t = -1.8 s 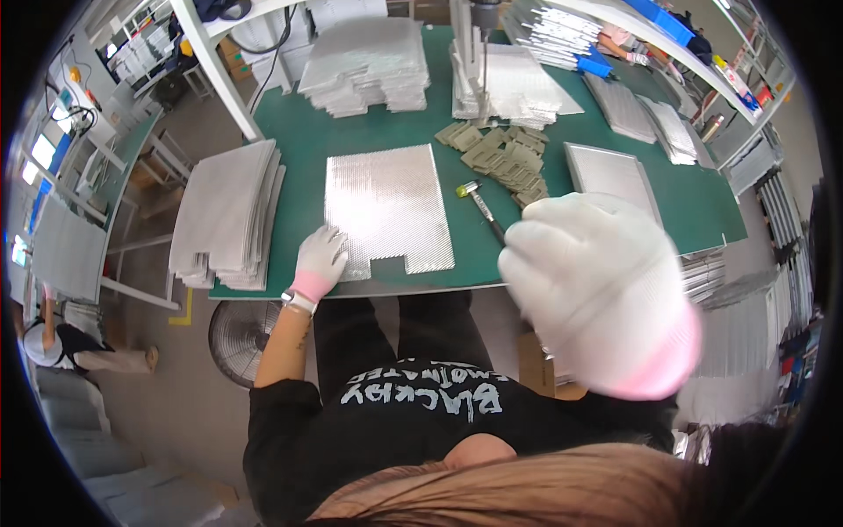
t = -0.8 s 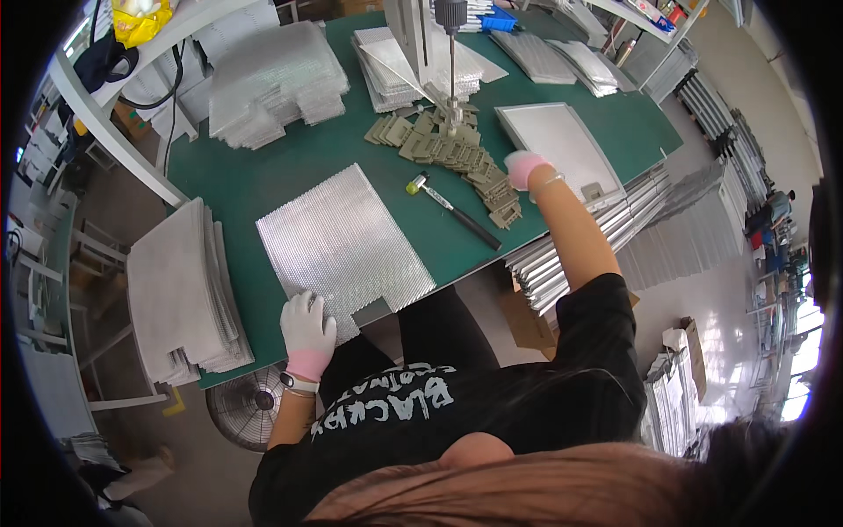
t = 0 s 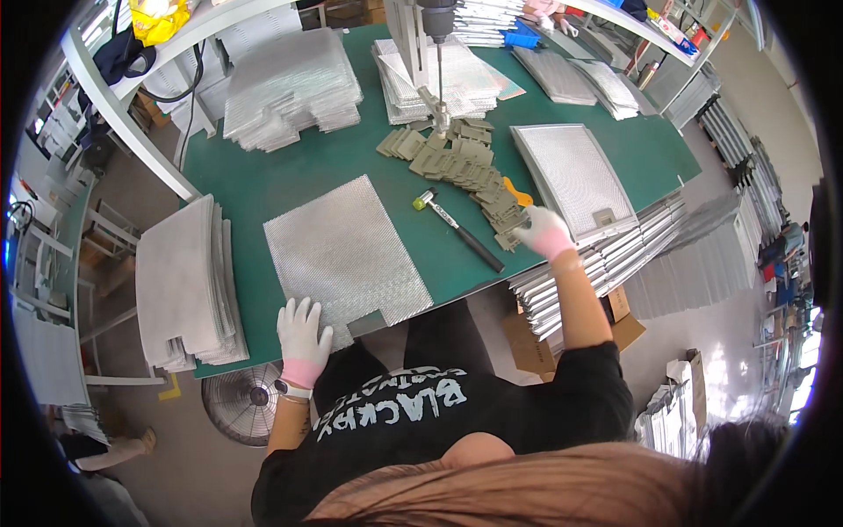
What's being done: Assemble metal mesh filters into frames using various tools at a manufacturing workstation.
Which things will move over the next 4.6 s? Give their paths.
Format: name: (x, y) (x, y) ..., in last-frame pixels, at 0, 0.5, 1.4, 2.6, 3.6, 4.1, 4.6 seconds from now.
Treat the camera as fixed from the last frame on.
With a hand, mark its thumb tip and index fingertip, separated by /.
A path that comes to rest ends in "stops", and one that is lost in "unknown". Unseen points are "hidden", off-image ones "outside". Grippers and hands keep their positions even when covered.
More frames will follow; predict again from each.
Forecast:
silver metal mesh sheet: (345, 258) (343, 269) (343, 269) (343, 269) (366, 284) (345, 235) (343, 242)
olive plastic latch: (514, 237) (531, 230) (389, 341) (386, 341) (418, 342) (373, 292) (359, 298)
aluminium frame strip: hidden hidden hidden hidden hidden (588, 264) (501, 283)
left hand: (327, 329)/(315, 305) (348, 368)/(345, 356) (372, 347)/(384, 351) (388, 377)/(388, 380) (406, 328)/(411, 302) (373, 288)/(380, 264) (414, 362)/(420, 351)
right hand: (514, 233)/(527, 209) (536, 241)/(541, 240) (392, 340)/(389, 339) (392, 339)/(387, 343) (420, 319)/(414, 318) (522, 287)/(515, 280) (485, 306)/(481, 303)

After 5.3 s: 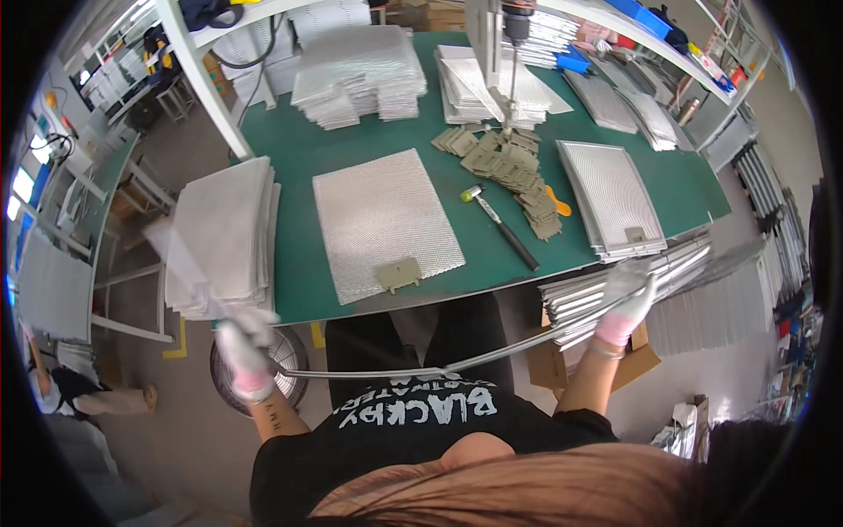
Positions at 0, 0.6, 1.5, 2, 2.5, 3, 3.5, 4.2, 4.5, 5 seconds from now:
silver metal mesh sheet: (386, 221) (386, 221) (376, 201) (376, 205) (379, 213) (394, 184) (308, 133) (356, 80) (364, 88) (364, 91)
olive plastic latch: (398, 274) (398, 274) (378, 250) (380, 255) (391, 262) (407, 271) (340, 278) (377, 193) (382, 203) (374, 210)
aluminium frame strip: (441, 370) (482, 346) (473, 352) (481, 344) (486, 334) (497, 344) (411, 372) (386, 280) stops
left hand: (220, 320)/(257, 333) (405, 348)/(391, 327) (434, 238)/(439, 236) (435, 242)/(446, 242) (319, 272)/(331, 251) (329, 299)/(293, 259) (236, 320)/(241, 292) (302, 210)/(294, 190) (299, 221)/(299, 197) (276, 206)/(266, 182)
right hand: (656, 275)/(647, 265) (450, 250)/(448, 258) (461, 299)/(461, 274) (457, 266)/(452, 243) (443, 242)/(448, 245) (479, 252)/(473, 240) (442, 245)/(446, 212) (458, 178)/(457, 171) (472, 187)/(468, 175) (470, 176)/(467, 158)

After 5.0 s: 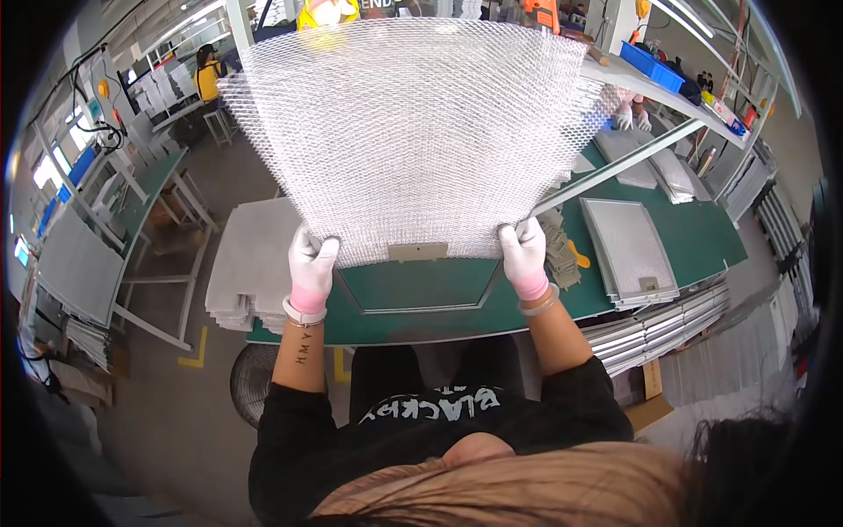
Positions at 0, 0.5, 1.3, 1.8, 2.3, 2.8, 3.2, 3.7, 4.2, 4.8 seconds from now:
silver metal mesh sheet: (415, 148) (422, 154) (413, 165) (423, 259) (422, 262) (422, 317) (437, 378) (434, 381) (429, 363) (427, 313)
olive plastic latch: (418, 252) (420, 258) (423, 267) (422, 307) (423, 307) (415, 293) (424, 318) (427, 313) (431, 309) (417, 280)
aluminium frame strip: (421, 310) (419, 309) (422, 308) (422, 312) (423, 313) (415, 292) (423, 310) (462, 307) (438, 303) (417, 278)
left hand: (333, 237)/(327, 215) (332, 243)/(326, 212) (335, 250)/(325, 225) (362, 300)/(360, 285) (359, 295)/(355, 271) (346, 345)/(358, 346) (367, 342)/(390, 332) (445, 334)/(461, 319) (426, 316)/(429, 310) (350, 362)/(354, 359)
right hand: (501, 227)/(499, 212) (512, 238)/(510, 221) (506, 233)/(508, 225) (483, 284)/(483, 269) (488, 281)/(488, 256) (532, 305)/(523, 298) (542, 402)/(542, 392) (531, 412)/(534, 395) (542, 382)/(531, 358) (538, 318)/(531, 307)

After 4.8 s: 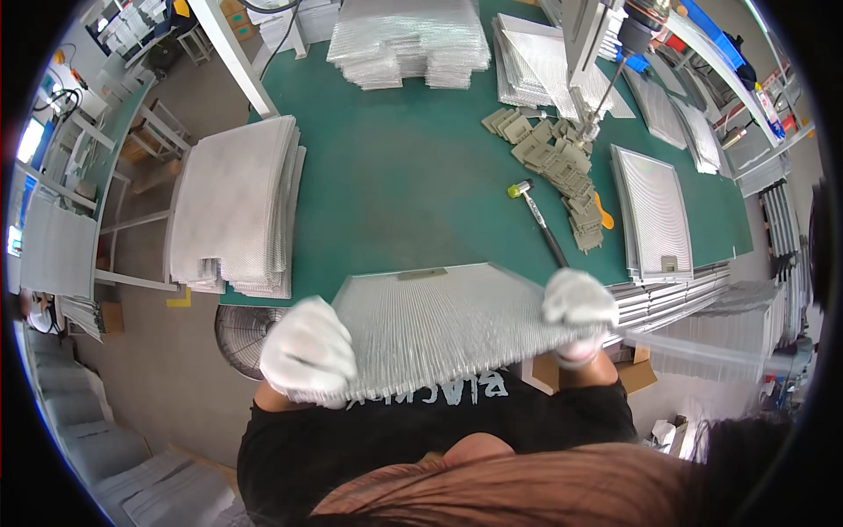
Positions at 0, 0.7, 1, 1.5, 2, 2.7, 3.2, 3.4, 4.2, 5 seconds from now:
silver metal mesh sheet: (435, 323) (439, 352) (432, 335) (421, 253) (421, 193) (424, 215) (419, 258) (424, 295) (425, 267) (416, 254)
olive plastic latch: (421, 274) (419, 282) (418, 279) (418, 269) (418, 261) (417, 269) hidden hidden hidden (417, 292)
aluminium frame strip: (421, 270) (419, 271) (418, 271) (420, 284) (419, 271) (417, 274) (414, 275) (409, 268) (426, 273) (416, 297)
left hand: (336, 387)/(341, 380) (370, 317)/(393, 291) (349, 295)/(362, 275) (308, 252)/(300, 243) (380, 259)/(336, 233) (351, 263)/(343, 231) (324, 270)/(323, 252) (341, 347)/(337, 336) (326, 292)/(327, 277) (311, 237)/(306, 217)
right hand: (575, 340)/(566, 319) (555, 393)/(553, 375) (576, 368)/(559, 343) (556, 215)/(545, 210) (543, 157)/(541, 160) (553, 180)/(549, 172) (569, 246)/(555, 231) (571, 272)/(552, 260) (572, 259)/(550, 245) (555, 236)/(550, 215)

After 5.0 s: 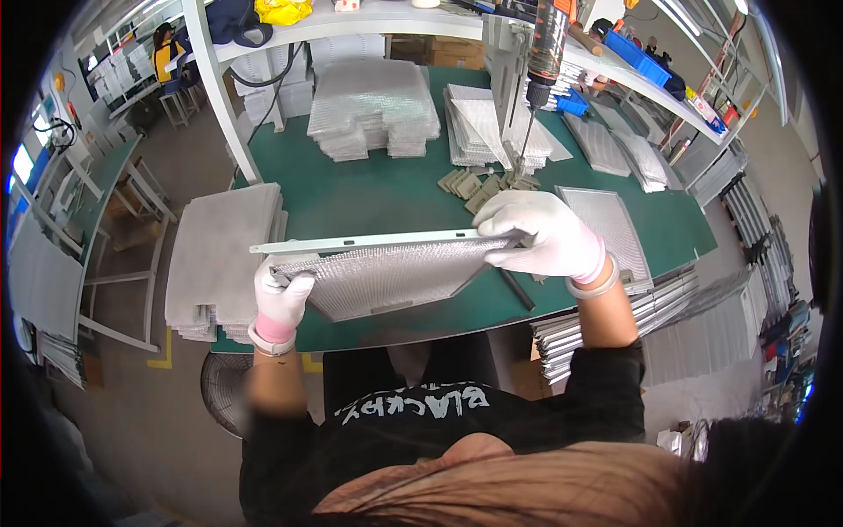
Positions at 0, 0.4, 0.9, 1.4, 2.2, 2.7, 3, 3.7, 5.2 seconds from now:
silver metal mesh sheet: (389, 277) (380, 288) (366, 286) (361, 280) (366, 283) (366, 287) (371, 283) (403, 262) (352, 244)
olive plastic latch: (391, 307) (385, 315) (377, 319) (369, 319) (374, 317) (374, 316) (377, 315) hidden (286, 245)
aluminium frame strip: (391, 311) (385, 318) (378, 321) (369, 321) (375, 320) (375, 320) (377, 319) (396, 261) (352, 244)
small mallet with black handle: (511, 283) (511, 283) (511, 283) (511, 283) (511, 283) (511, 283) (511, 283) (496, 258) (595, 220)
left hand: (305, 270)/(300, 256) (320, 266)/(312, 259) (321, 255)/(264, 237) (299, 244)/(279, 225) (297, 258)/(284, 238) (293, 255)/(283, 234) (303, 251)/(292, 232) (426, 225)/(447, 215) (441, 232)/(439, 208)
right hand: (495, 250)/(486, 233) (446, 255)/(405, 241) (406, 250)/(361, 236) (407, 240)/(357, 224) (366, 247)/(309, 240) (363, 244)/(308, 240) (367, 248)/(319, 240) (505, 280)/(509, 273) (587, 260)/(600, 212)

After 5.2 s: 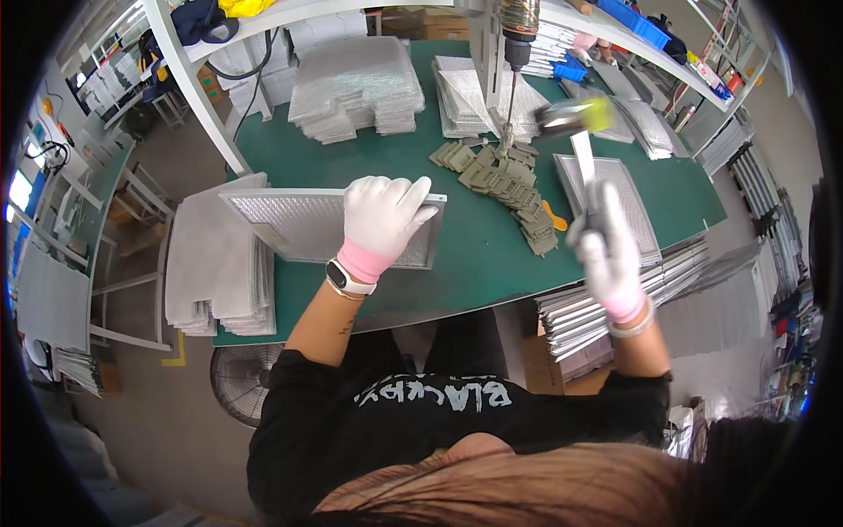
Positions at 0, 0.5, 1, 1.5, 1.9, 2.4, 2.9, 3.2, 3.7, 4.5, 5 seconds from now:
silver metal mesh sheet: (336, 228) (338, 224) (336, 228) (333, 229) (335, 231) (333, 238) (340, 224) (340, 224) (340, 222) (319, 232) (323, 233)
aluminium frame strip: (336, 228) (338, 224) (336, 228) (333, 229) (335, 231) (333, 235) (340, 224) (340, 224) (340, 222) (306, 228) (323, 233)
small mallet with black handle: (589, 191) (645, 176) (519, 220) (584, 175) (500, 250) (494, 255) stops
orange electric screwdriver with grey screw feeder: (507, 26) (507, 26) (507, 26) (507, 26) (507, 26) (513, 18) (574, 30) (447, 41) (402, 52) (387, 100) (477, 60)
left hand: (429, 209)/(424, 185) (424, 207)/(431, 188) (421, 212)/(429, 193) (428, 211)/(428, 192) (441, 221)/(428, 203) (448, 216)/(434, 210) (453, 196)/(435, 203) (453, 199)/(435, 205) (454, 197)/(445, 191) (452, 203)/(445, 202) (431, 279)/(420, 272)
right hand: (585, 235)/(598, 182) (605, 220)/(632, 166) (550, 251)/(535, 206) (577, 236)/(581, 183) (514, 273)/(507, 243) outside outside outside outside (447, 54)/(381, 32) outside

